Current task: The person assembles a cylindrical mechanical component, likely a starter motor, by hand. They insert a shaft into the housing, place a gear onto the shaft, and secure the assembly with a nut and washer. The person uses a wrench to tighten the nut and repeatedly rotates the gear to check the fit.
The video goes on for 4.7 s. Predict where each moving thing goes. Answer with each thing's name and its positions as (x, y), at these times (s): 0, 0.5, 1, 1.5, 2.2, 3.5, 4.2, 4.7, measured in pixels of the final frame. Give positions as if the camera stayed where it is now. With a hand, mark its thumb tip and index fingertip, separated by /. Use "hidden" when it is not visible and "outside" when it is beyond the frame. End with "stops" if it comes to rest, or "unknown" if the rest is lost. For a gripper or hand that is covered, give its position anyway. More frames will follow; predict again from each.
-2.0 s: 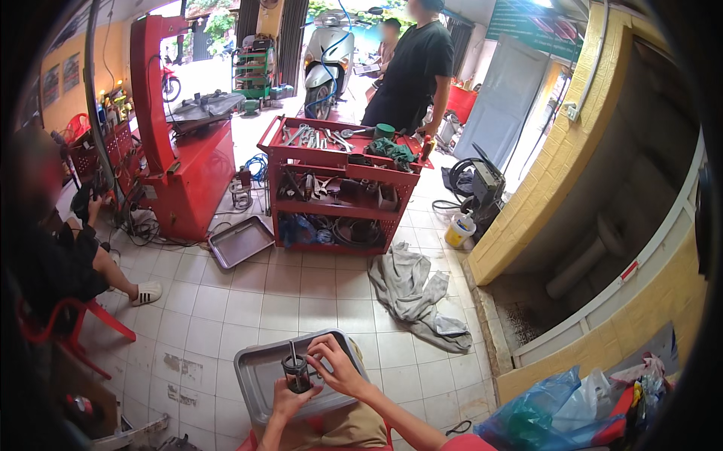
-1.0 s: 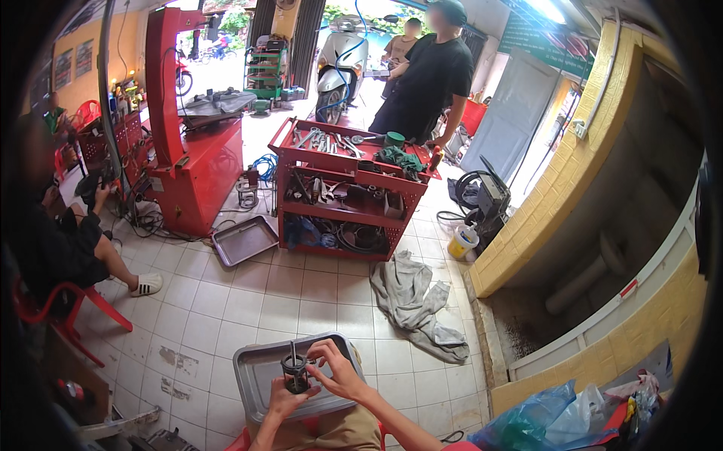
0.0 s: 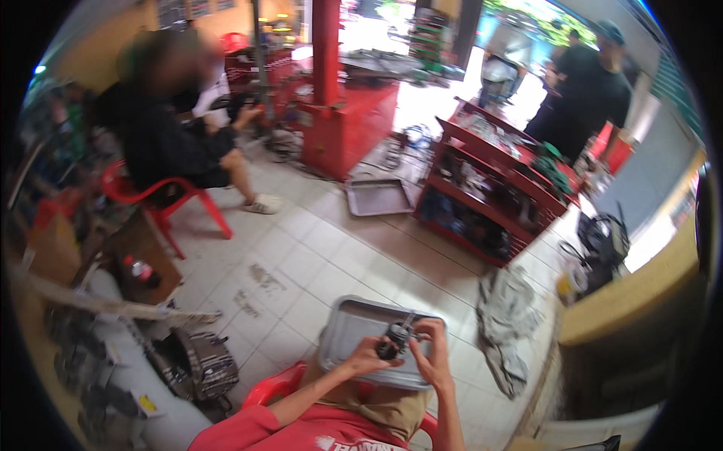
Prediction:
dark cylindrical metal housing with rod: (392, 343) (389, 340) (390, 342) (391, 342) (384, 340) (367, 339) stops
left hand: (401, 363)/(390, 355) (400, 361)/(388, 351) (400, 363)/(386, 354) (398, 364)/(388, 353) (393, 363)/(384, 353) (379, 357)/(371, 346) (382, 358)/(378, 343) (382, 358)/(374, 347)
right hand: (410, 340)/(415, 329) (408, 337)/(411, 331) (413, 335)/(411, 330) (414, 336)/(416, 331) (412, 339)/(416, 333) (385, 339)/(384, 334) (390, 334)/(390, 334) (401, 327)/(394, 337)

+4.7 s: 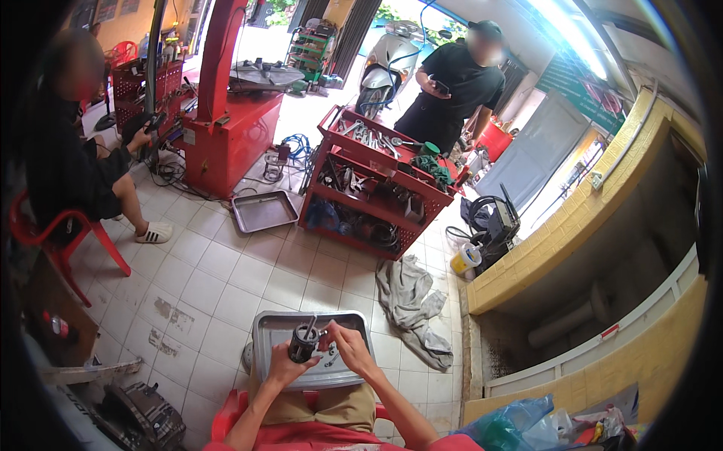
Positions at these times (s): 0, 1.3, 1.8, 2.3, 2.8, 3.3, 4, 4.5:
dark cylindrical metal housing with rod: (303, 344) (308, 344) (307, 347) (308, 350) (306, 347) (309, 350) (311, 350) (317, 353)
steel bolt with nut: hidden hidden hidden (324, 355) (326, 341) (328, 341) (330, 341) hidden
right hand: (329, 326)/(324, 338) (329, 330)/(326, 327) (324, 337)/(321, 333) (322, 337)/(325, 338) (329, 333)/(323, 331) (334, 333)/(331, 346) (332, 333)/(330, 329) (336, 344)/(331, 346)

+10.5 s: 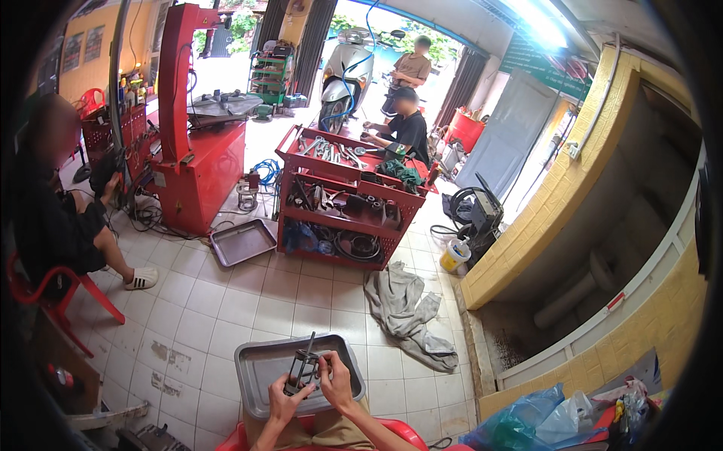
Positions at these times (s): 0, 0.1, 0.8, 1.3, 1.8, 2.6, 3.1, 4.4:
dark cylindrical metal housing with rod: (302, 372) (301, 371) (303, 382) (303, 386) (301, 386) (309, 390) (304, 394) (301, 379)
left hand: (313, 386)/(300, 387) (312, 385)/(299, 387) (306, 397)/(289, 388) (303, 400)/(289, 389) (306, 401)/(289, 392) (312, 407)/(298, 391) (309, 409)/(296, 395) (309, 391)/(291, 386)
right hand: (321, 359)/(322, 362) (319, 360)/(321, 358) (326, 376)/(322, 373) (330, 384)/(321, 379) (325, 380)/(318, 376) (330, 395)/(330, 386) (328, 397)/(329, 392) (329, 365)/(325, 360)

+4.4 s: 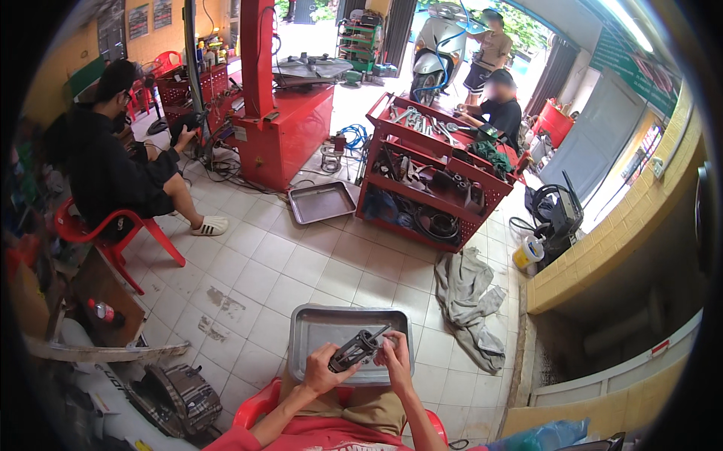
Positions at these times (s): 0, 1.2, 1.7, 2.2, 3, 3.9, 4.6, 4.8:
dark cylindrical metal housing with rod: (354, 351) (354, 350) (353, 350) (349, 345) (350, 349) (339, 342) stops
left hand: (358, 364)/(342, 356) (354, 367)/(343, 356) (352, 366)/(343, 355) (358, 369)/(344, 358) (355, 368)/(344, 357) (347, 359)/(333, 359) (333, 362)/(327, 349) (333, 363)/(325, 348)
right hand: (385, 342)/(383, 335) (380, 350)/(372, 351) (379, 348)/(391, 332) (373, 350)/(387, 338) (379, 348)/(377, 352) (371, 350)/(373, 342) (389, 340)/(393, 336) (389, 341)/(393, 336)

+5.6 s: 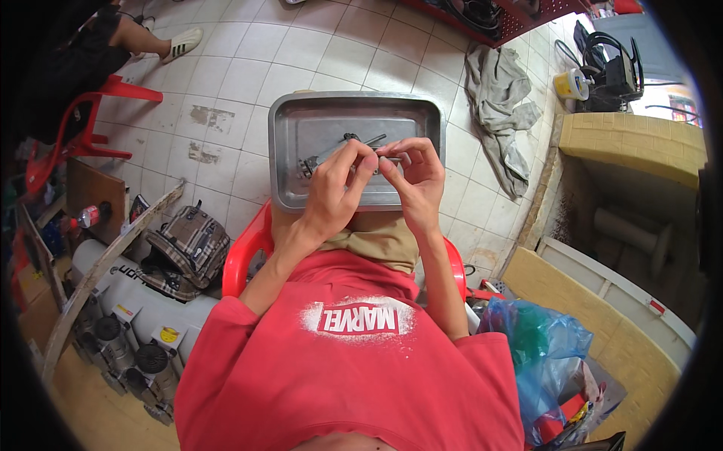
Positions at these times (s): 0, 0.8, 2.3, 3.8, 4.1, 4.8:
steel bolt with nut: (386, 159) (373, 149) stops
left hand: (373, 158)/(368, 162) (367, 148)/(364, 150) (358, 145)/(361, 156) (353, 142)/(357, 150) stops
right hand: (380, 162)/(393, 145) (399, 150)/(401, 140) (400, 154)/(394, 145) (404, 151)/(399, 147) (405, 156)/(402, 142) (407, 168)/(388, 150)

